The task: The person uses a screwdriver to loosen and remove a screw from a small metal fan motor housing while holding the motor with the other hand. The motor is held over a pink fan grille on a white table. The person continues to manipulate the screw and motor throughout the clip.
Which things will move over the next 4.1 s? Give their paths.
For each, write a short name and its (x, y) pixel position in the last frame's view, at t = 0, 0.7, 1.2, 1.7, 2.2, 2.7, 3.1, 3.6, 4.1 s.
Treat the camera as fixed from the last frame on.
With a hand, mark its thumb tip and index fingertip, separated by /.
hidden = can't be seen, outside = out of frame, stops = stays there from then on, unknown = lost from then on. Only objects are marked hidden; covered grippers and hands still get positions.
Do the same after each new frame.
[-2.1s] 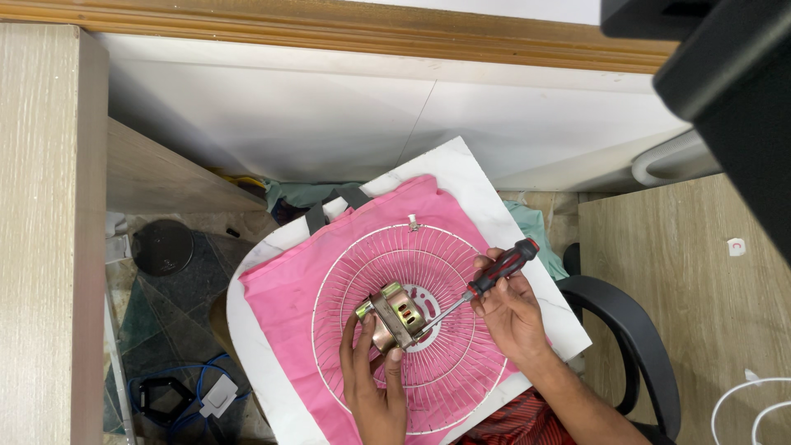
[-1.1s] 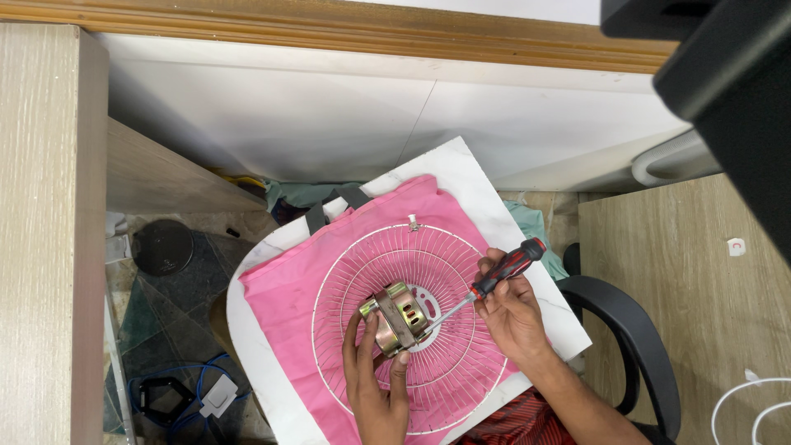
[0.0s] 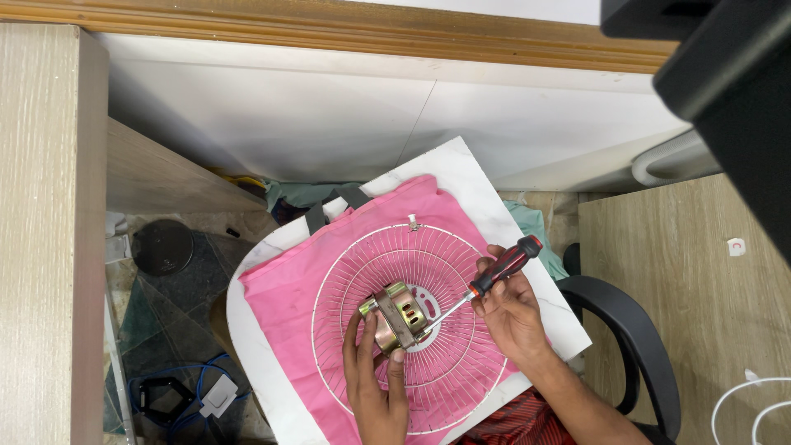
left hand: (395, 348)/(370, 314) (395, 348)/(369, 316) (394, 347)/(366, 319) (394, 351)/(383, 339) (395, 352)/(390, 347) (394, 352)/(388, 343) (397, 356)/(391, 346) (394, 353)/(387, 349) (393, 350)/(382, 349)

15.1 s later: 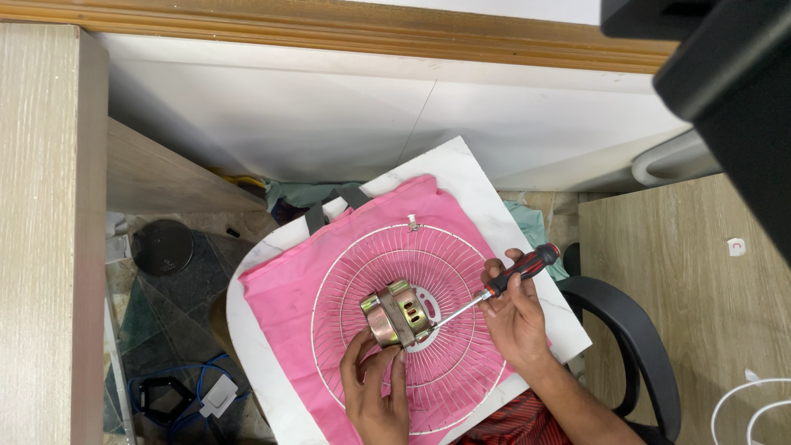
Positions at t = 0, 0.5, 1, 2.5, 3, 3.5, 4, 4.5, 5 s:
red and black screwdriver: (509, 277) (512, 276) (510, 279) (453, 319) (459, 319) (452, 353) (441, 352) (442, 361) (452, 354)
long metal screw: (418, 339) (417, 339) (412, 342) (410, 339) (414, 341) (408, 363) (407, 357) (407, 363) (414, 361)
left hand: (401, 355)/(394, 346) (401, 355)/(394, 346) (400, 356)/(393, 347) (394, 353)/(388, 344) (395, 355)/(388, 346) (395, 362)/(389, 353) (398, 359)/(393, 352) (400, 364)/(393, 362) (406, 365)/(400, 366)
right hand: (518, 276)/(510, 254) (523, 273)/(512, 256) (527, 270)/(509, 264) (421, 336)/(429, 325) (429, 336)/(437, 329) (422, 365)/(427, 353) (416, 361)/(422, 348) (418, 370)/(423, 356) (423, 360)/(429, 351)

